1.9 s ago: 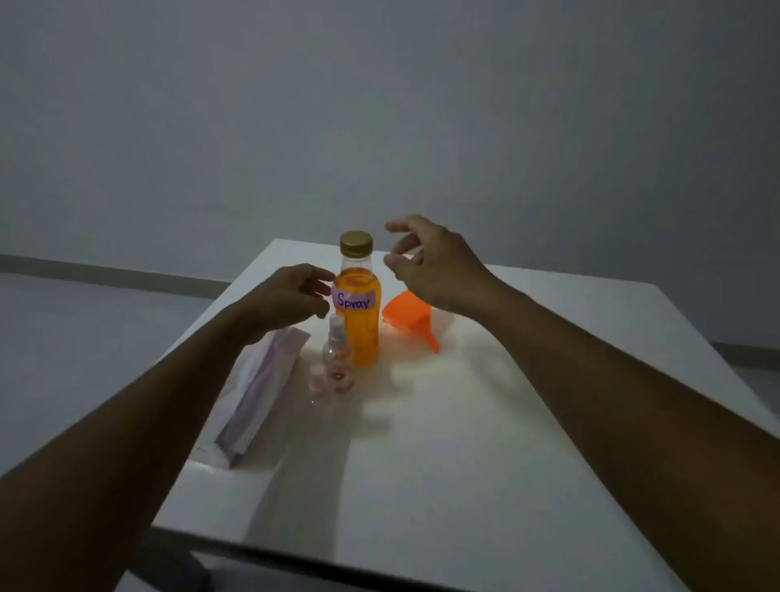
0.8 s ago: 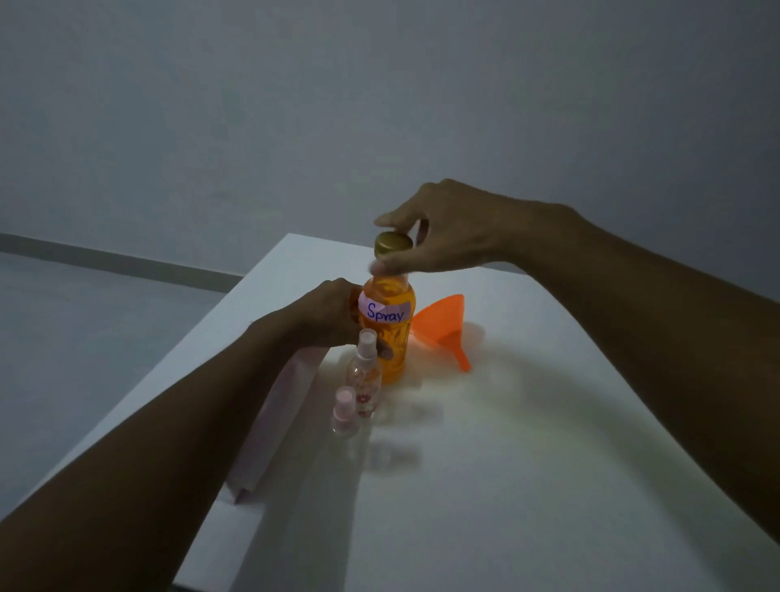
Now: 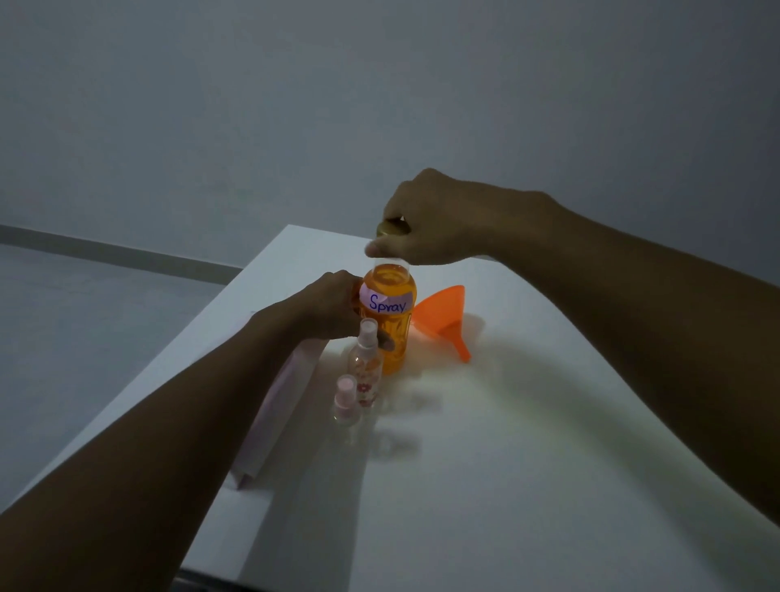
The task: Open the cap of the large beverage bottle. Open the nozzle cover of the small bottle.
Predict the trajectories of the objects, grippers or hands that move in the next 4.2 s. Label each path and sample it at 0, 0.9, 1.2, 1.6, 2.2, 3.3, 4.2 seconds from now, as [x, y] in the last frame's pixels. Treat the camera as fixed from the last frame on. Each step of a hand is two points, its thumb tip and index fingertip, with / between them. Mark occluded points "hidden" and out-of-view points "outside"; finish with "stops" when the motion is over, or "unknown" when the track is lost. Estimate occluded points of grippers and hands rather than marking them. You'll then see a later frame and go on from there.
gold bottle cap: [392, 232] [437, 365] stops
small clear bottle with red pattern: [366, 376] [366, 376] [366, 376] [367, 374] [510, 378] [579, 466] [609, 472]
pale pink spray nozzle with tube: [368, 332] [368, 332] [368, 332] [370, 336] [599, 373] [657, 479] [700, 479]
left hand: [396, 338]/[388, 311] [395, 341]/[393, 309] [335, 326]/[356, 277] [364, 376]/[372, 351] [573, 445]/[536, 377] [634, 502]/[598, 447] [655, 499]/[617, 447]
right hand: [371, 246]/[405, 248] [422, 374]/[431, 364] [442, 385]/[450, 363] [454, 436]/[447, 395] [556, 461]/[533, 433] [657, 452]/[629, 427] [674, 489]/[671, 458]

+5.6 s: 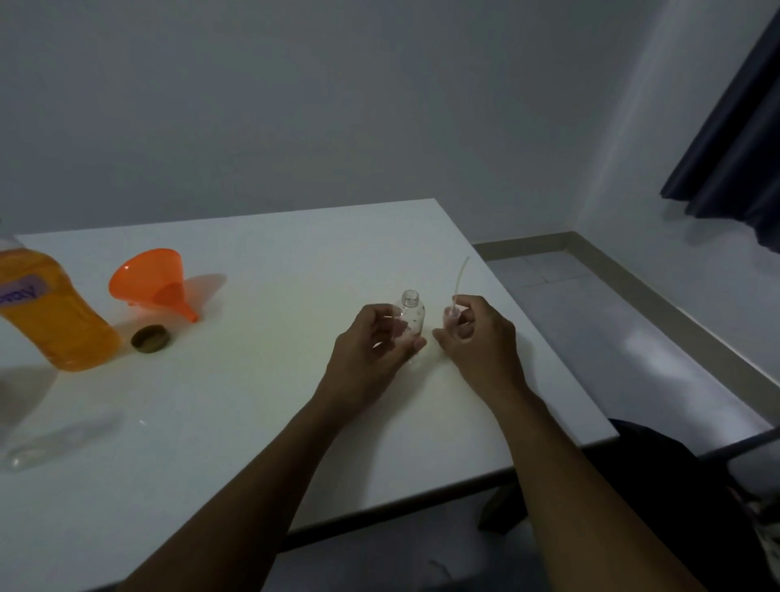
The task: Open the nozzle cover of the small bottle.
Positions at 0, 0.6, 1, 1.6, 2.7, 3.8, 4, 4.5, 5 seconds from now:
small plain clear bottle: outside outside outside [90, 412] [228, 386] [236, 401] [240, 403] [211, 352] [262, 364]
pink spray nozzle with tube: outside outside outside [99, 364] [269, 372] [286, 384] [290, 383] [322, 322] [319, 335]
left hand: [420, 350]/[396, 318] [215, 425]/[210, 389] [35, 463]/outside [124, 406]/[99, 384] [234, 390]/[251, 368] [239, 404]/[258, 386] [236, 400]/[255, 392] [206, 358]/[219, 349] [275, 376]/[263, 347]
right hand: [439, 326]/[457, 300] [353, 422]/[346, 402] [236, 473]/[241, 410] [220, 440]/[228, 402] [265, 347]/[273, 371] [268, 386]/[277, 367] [287, 392]/[282, 373] [321, 322]/[323, 301] [318, 334]/[319, 325]

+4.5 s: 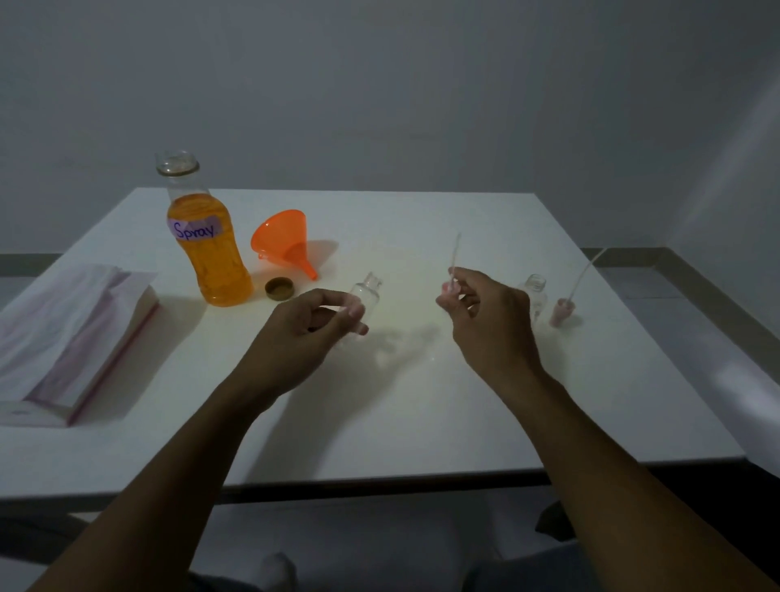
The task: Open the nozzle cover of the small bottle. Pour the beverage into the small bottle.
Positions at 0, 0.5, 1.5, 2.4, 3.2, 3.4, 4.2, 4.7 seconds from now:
large glass bottle labeled Spray: [204, 236] [204, 236] [204, 236] [203, 237] [253, 262] [275, 266] [282, 267] [291, 216]
orange plastic funnel: [283, 240] [283, 240] [283, 240] [281, 237] [392, 205] [405, 221] [406, 245] [402, 249]
small plain clear bottle: [362, 302] [394, 322] [390, 331] stops
pink spray nozzle with tube: [451, 292] [437, 306] stops
left hand: [358, 306]/[358, 302] [401, 335]/[389, 309] [253, 302]/[241, 275] [227, 247]/[185, 226] [274, 280]/[242, 249] [294, 285]/[262, 253] [300, 288]/[268, 248] [279, 258]/[272, 194]
right hand: [448, 292]/[450, 273] [433, 305]/[435, 297] [358, 406]/[341, 397] [248, 234]/[307, 215] [380, 230]/[412, 182] [396, 250]/[434, 193] [391, 281]/[437, 208] [387, 294]/[427, 211]

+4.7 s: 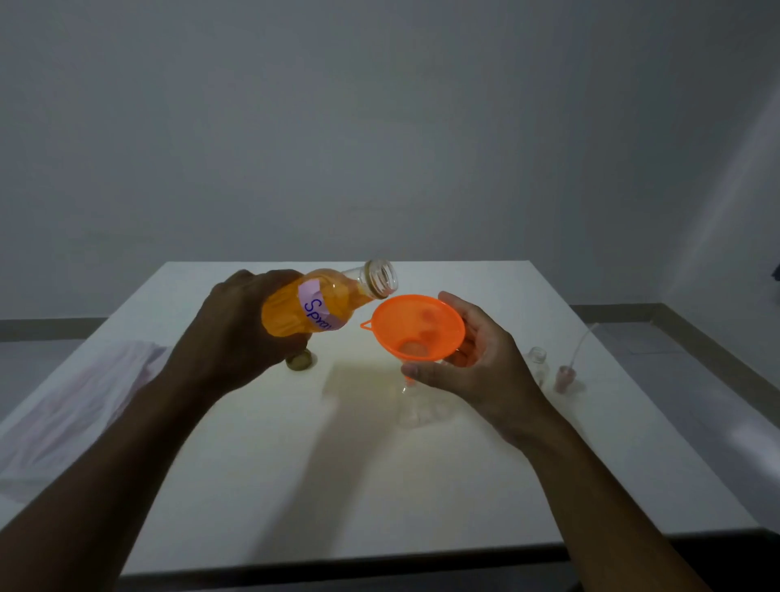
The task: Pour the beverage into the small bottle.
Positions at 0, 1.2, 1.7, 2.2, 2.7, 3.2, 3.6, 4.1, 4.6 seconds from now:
large glass bottle labeled Spray: [319, 303] [321, 299] [322, 298] [323, 299] [324, 299] [323, 299] [323, 303] [331, 285] [435, 284]
orange plastic funnel: [417, 332] [410, 334] [411, 333] [413, 333] [413, 333] [412, 332] [412, 325] [438, 309] [586, 283]
left hand: [307, 340]/[303, 285] [293, 329]/[303, 268] [295, 329]/[305, 266] [295, 329]/[305, 267] [298, 330]/[307, 267] [301, 330]/[307, 269] [318, 340]/[314, 280] [328, 323]/[310, 263] [428, 318]/[415, 260]
right hand: [406, 374]/[436, 295] [398, 372]/[431, 298] [399, 371]/[432, 296] [401, 370]/[434, 296] [401, 370]/[433, 297] [404, 366]/[434, 292] [406, 357]/[435, 284] [427, 339]/[461, 270] [572, 302]/[601, 260]

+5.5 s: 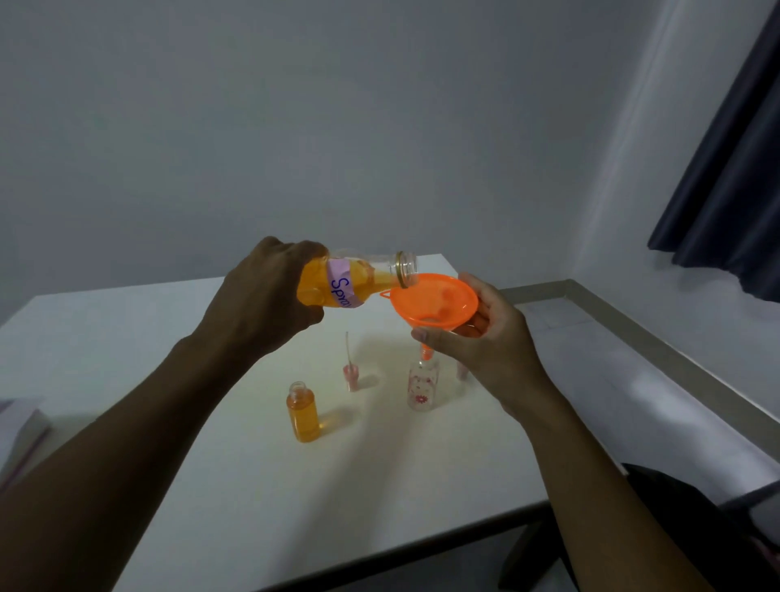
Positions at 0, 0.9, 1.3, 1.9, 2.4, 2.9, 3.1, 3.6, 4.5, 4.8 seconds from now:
large glass bottle labeled Spray: [342, 281] [342, 282] [342, 282] [341, 280] [341, 281] [342, 281] [343, 281] [340, 287] [97, 305] [89, 336]
orange plastic funnel: [434, 306] [433, 308] [433, 306] [434, 306] [435, 307] [435, 306] [436, 305] [437, 300] [203, 283] [202, 326]
left hand: [319, 311]/[323, 258] [316, 308]/[321, 251] [317, 308]/[320, 249] [315, 308]/[319, 249] [315, 306]/[320, 246] [316, 304]/[321, 242] [320, 310]/[323, 248] [328, 324]/[320, 265] [122, 321]/[77, 299] [111, 342]/[62, 327]
right hand: [420, 332]/[459, 272] [419, 332]/[458, 274] [420, 331]/[459, 273] [421, 331]/[461, 273] [421, 330]/[461, 273] [421, 330]/[462, 271] [423, 327]/[462, 270] [425, 323]/[465, 264] [167, 300]/[235, 249] [159, 333]/[221, 289]

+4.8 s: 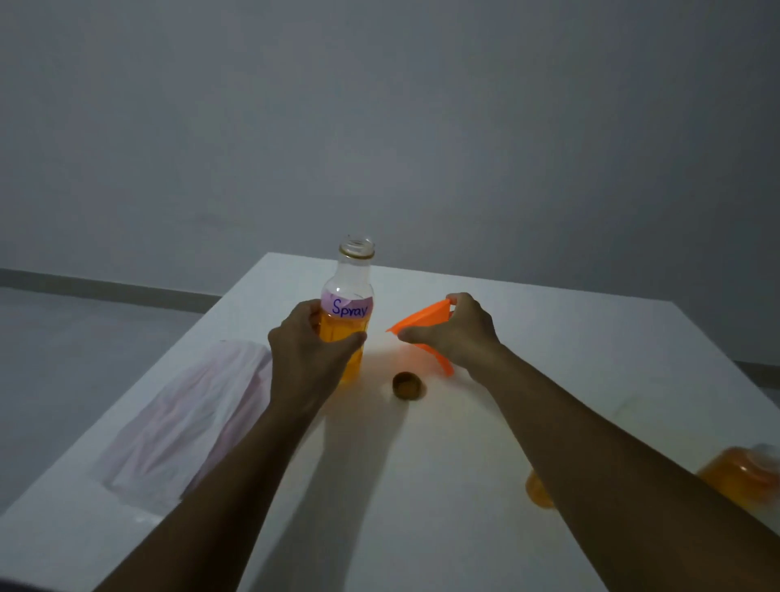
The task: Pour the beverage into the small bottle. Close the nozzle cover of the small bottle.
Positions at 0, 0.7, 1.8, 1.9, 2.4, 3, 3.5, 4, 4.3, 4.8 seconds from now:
orange plastic funnel: [428, 327] [407, 334] stops
small plain clear bottle: [540, 487] hidden [535, 450] [526, 444] [505, 435] [488, 436] [521, 454] [528, 465] stops
pink spray nozzle with tube: hidden hidden [601, 444] [602, 435] [621, 443] [620, 428] [577, 438] [593, 451] [598, 450] [589, 459]
left hand: [363, 325]/[324, 298] [366, 340]/[314, 303] [563, 473]/[544, 441] [554, 465]/[533, 431] [531, 455]/[508, 411] [512, 455]/[496, 414] [553, 480]/[531, 433] [571, 488]/[545, 442] [573, 493]/[546, 446] [567, 492]/[543, 443]
right hand: [398, 326]/[449, 291] [388, 326]/[437, 296] [588, 443]/[607, 423] [590, 430]/[601, 422] [607, 448]/[603, 413] [618, 441]/[608, 410] [578, 446]/[568, 426] [587, 461]/[588, 413] [586, 469]/[594, 432] [584, 472]/[580, 442]

